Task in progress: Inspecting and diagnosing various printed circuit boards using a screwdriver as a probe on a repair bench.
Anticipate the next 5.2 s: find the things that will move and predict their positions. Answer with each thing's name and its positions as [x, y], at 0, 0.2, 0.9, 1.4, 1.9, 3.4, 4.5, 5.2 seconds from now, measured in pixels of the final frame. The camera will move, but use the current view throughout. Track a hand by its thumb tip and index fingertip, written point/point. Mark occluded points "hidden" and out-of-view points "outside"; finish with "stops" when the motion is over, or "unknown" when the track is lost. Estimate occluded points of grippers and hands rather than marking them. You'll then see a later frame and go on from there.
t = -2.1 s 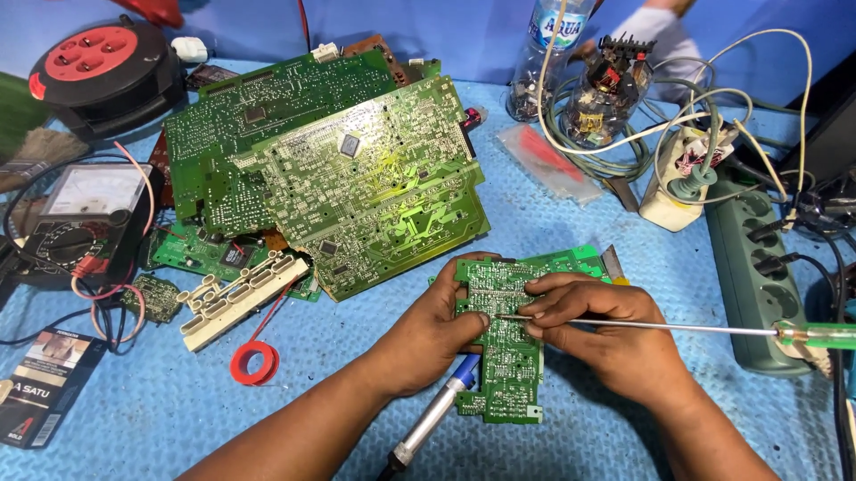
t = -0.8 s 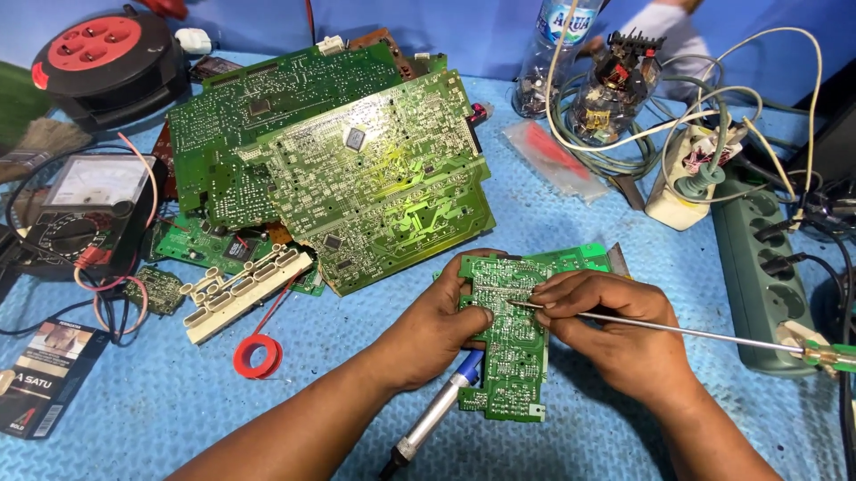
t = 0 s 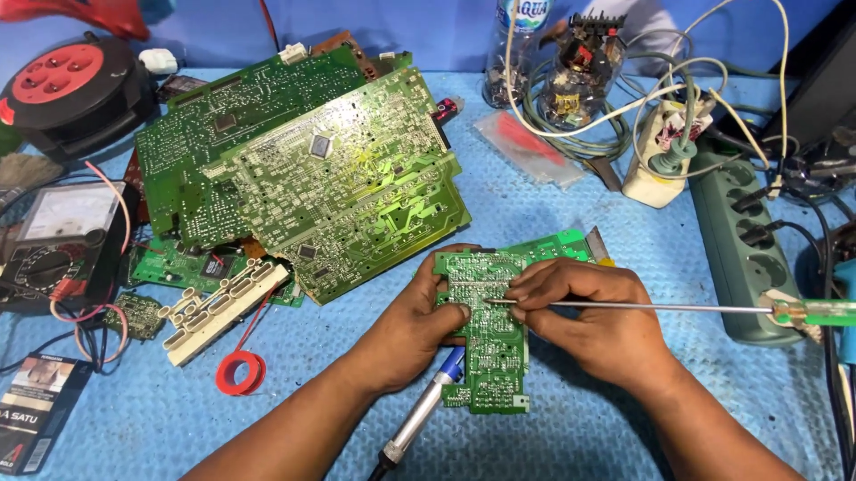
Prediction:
small notched green and orange circuit board: [491, 327] [494, 329] [487, 326] [486, 326] [486, 327] [514, 300] [514, 303] [505, 302]
long screwdriver with green handle: [679, 307] [683, 303] [670, 303] [659, 317] [659, 309] [660, 333] [666, 342] [634, 351]
left hand: [466, 314]/[479, 258] [468, 315]/[480, 258] [463, 312]/[474, 256] [463, 313]/[475, 256] [463, 312]/[474, 258] [463, 311]/[476, 266] [463, 315]/[478, 268] [471, 290]/[477, 260]
right hand: [515, 311]/[530, 313] [517, 317]/[533, 318] [514, 313]/[526, 309] [515, 314]/[527, 314] [516, 315]/[529, 317] [549, 285]/[549, 257] [558, 290]/[557, 260] [555, 295]/[557, 274]

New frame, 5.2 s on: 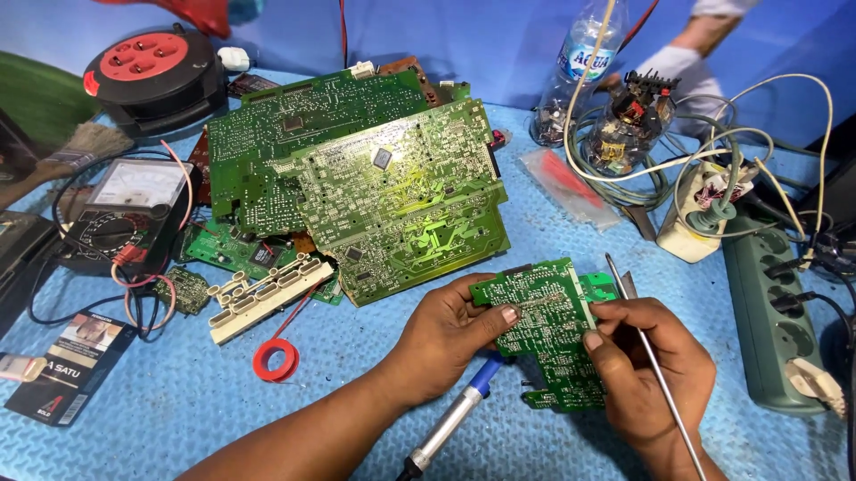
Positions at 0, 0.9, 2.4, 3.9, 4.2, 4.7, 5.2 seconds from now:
small notched green and orange circuit board: [544, 331] [535, 337] [568, 356] [547, 337] [545, 342] [540, 340] [542, 356]
long screwdriver with green handle: [669, 398] [653, 414] [681, 423] [661, 428] [656, 418] [656, 415] [691, 408]
left hand: [514, 315]/[521, 288] [521, 324]/[507, 297] [545, 368]/[547, 332] [525, 349]/[517, 326] [523, 350]/[510, 322] [525, 352]/[514, 326] [515, 331]/[516, 292]
right hand: [593, 332]/[597, 312] [575, 345]/[587, 322] [600, 363]/[620, 348] [580, 354]/[610, 337] [575, 343]/[600, 321] [575, 346]/[602, 325] [569, 333]/[585, 324]

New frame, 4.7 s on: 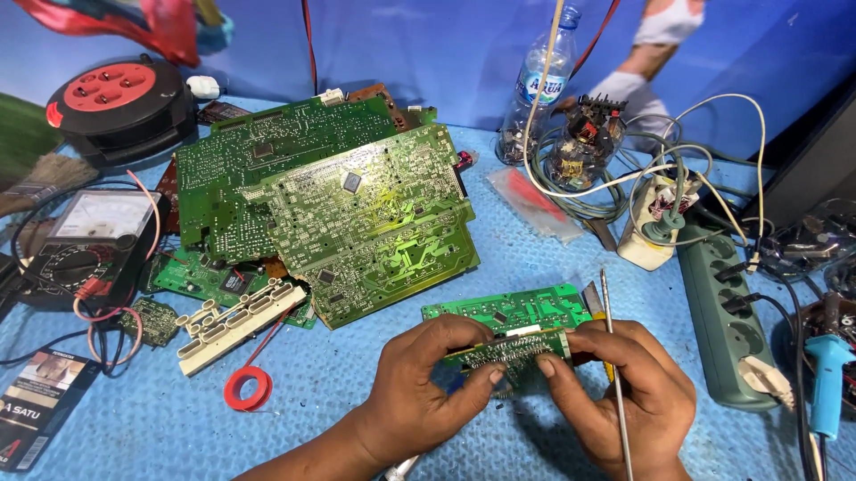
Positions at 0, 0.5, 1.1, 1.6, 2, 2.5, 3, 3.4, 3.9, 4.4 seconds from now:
small notched green and orange circuit board: [511, 354] [516, 370] [529, 371] [507, 313] [523, 336] [524, 331] [542, 384] [527, 368] [530, 368] [539, 361]
long screwdriver with green handle: [622, 421] [657, 411] [651, 405] [654, 395] [676, 394] [701, 389] [693, 390] [674, 398] [677, 397] [689, 400]
left hand: [496, 367]/[485, 343] [488, 347]/[488, 309] [489, 340]/[500, 300] [453, 302]/[447, 259] [460, 299]/[453, 318] [461, 327]/[473, 298] [506, 393]/[515, 356] [505, 375]/[518, 338] [507, 377]/[522, 340] [512, 376]/[526, 348]
right hand: [545, 358]/[569, 336] [541, 345]/[556, 336] [549, 336]/[564, 326] [555, 342]/[555, 311] [583, 329]/[586, 302] [611, 308]/[606, 275] [582, 325]/[586, 299] [568, 337]/[568, 301] [570, 332]/[571, 305] [601, 346]/[603, 324]

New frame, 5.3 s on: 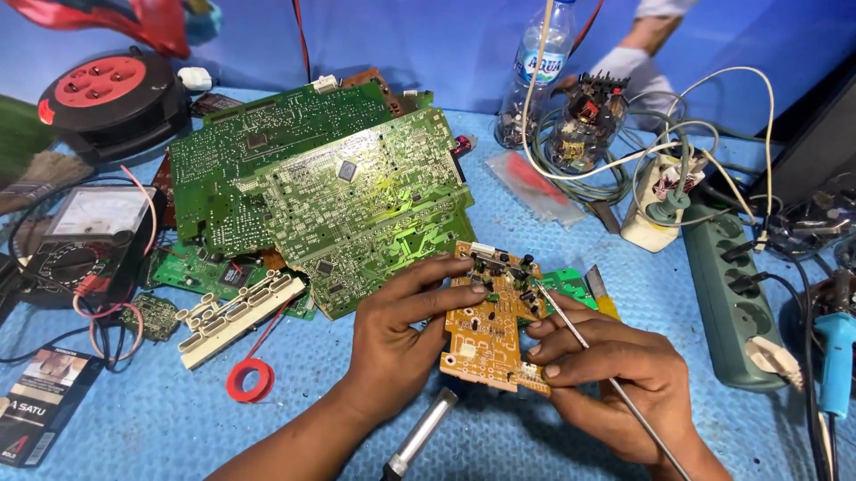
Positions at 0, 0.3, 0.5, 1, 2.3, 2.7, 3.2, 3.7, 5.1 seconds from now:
small notched green and orange circuit board: [491, 318] [492, 316] [493, 317] [503, 329] [504, 342] [503, 343] [498, 349] [506, 342] [511, 304]
long screwdriver with green handle: [634, 409] [633, 404] [633, 403] [672, 364] [648, 392] [642, 392] [627, 392] [586, 406] [577, 407]
left hand: [454, 307]/[477, 292] [445, 313]/[480, 292] [448, 311]/[478, 292] [461, 314]/[490, 310] [494, 362]/[487, 265] [480, 363]/[477, 257] [491, 342]/[491, 276] [488, 349]/[487, 270] [509, 364]/[514, 320]
right hand: [551, 391]/[551, 377] [548, 382]/[553, 372] [544, 382]/[556, 371] [578, 311]/[591, 289] [551, 343]/[579, 311] [548, 346]/[578, 318] [546, 351]/[574, 318] [515, 353]/[535, 345] [528, 341]/[539, 322]

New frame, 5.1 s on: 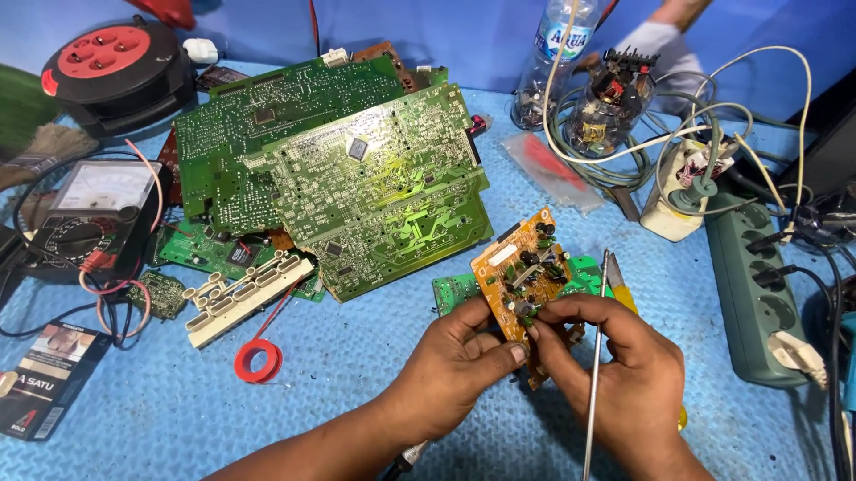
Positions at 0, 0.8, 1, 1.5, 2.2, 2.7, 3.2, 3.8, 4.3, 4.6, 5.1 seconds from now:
small notched green and orange circuit board: [527, 291] [523, 291] [522, 289] [521, 289] [522, 290] [511, 318] [509, 328] [506, 328] [518, 334] [524, 343] [524, 345]
long screwdriver with green handle: [593, 398] [583, 406] [581, 406] [592, 402] [588, 407] [615, 390] [634, 402] [630, 396] [645, 399] [657, 387] [706, 394]
left hand: [524, 352]/[529, 307] [520, 346]/[528, 305] [520, 345]/[528, 304] [520, 344]/[528, 301] [517, 345]/[526, 305] [489, 343]/[509, 294] [499, 340]/[505, 286] [498, 323]/[497, 288] [514, 340]/[518, 299] [525, 347]/[530, 311] [529, 349]/[536, 314]
right hand: [542, 329]/[555, 310] [536, 330]/[547, 302] [533, 331]/[543, 305] [541, 325]/[551, 296] [535, 328]/[543, 309] [557, 311]/[572, 288] [554, 314]/[567, 288] [555, 318]/[569, 292] [569, 303]/[576, 281] [590, 300]/[591, 288] [599, 297]/[592, 275]

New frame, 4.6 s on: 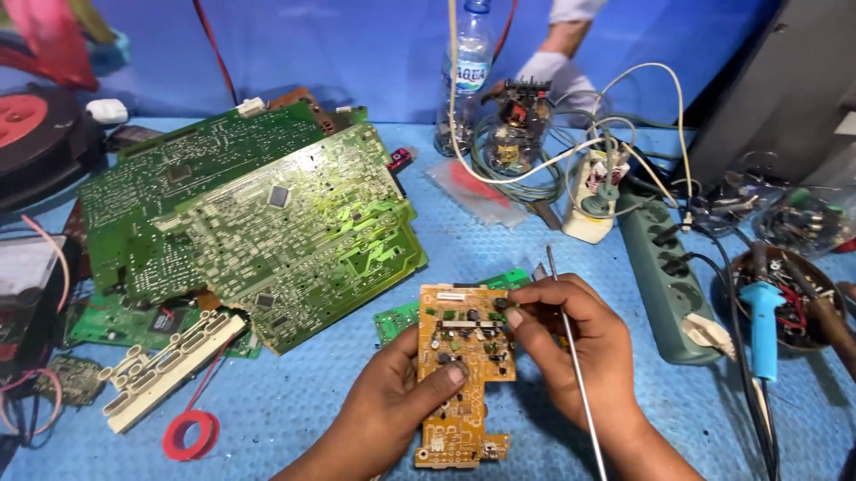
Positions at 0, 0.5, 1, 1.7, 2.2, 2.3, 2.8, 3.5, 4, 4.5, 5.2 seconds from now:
small notched green and orange circuit board: [460, 366] [461, 368] [466, 370] [465, 367] [461, 370] [460, 373] [458, 372] [454, 373] [454, 375] [481, 357] [576, 297]
long screwdriver with green handle: [582, 387] [626, 386] [634, 385] [629, 384] [618, 376] [614, 375] [607, 371] [595, 379] [595, 376] [605, 364] [709, 320]
left hand: [460, 370]/[465, 332] [463, 372]/[470, 335] [472, 382]/[477, 336] [468, 378]/[475, 334] [458, 369]/[468, 332] [459, 369]/[469, 333] [456, 366]/[469, 330] [454, 363]/[457, 326] [442, 349]/[462, 327] [460, 369]/[477, 336] [404, 316]/[408, 307]
right hand: [514, 314]/[514, 302] [524, 310]/[516, 288] [517, 322]/[513, 297] [515, 325]/[511, 292] [514, 336]/[510, 292] [514, 335]/[509, 293] [512, 335]/[508, 292] [510, 362]/[514, 318] [510, 351]/[513, 307] [525, 312]/[518, 262] [609, 263]/[609, 253]

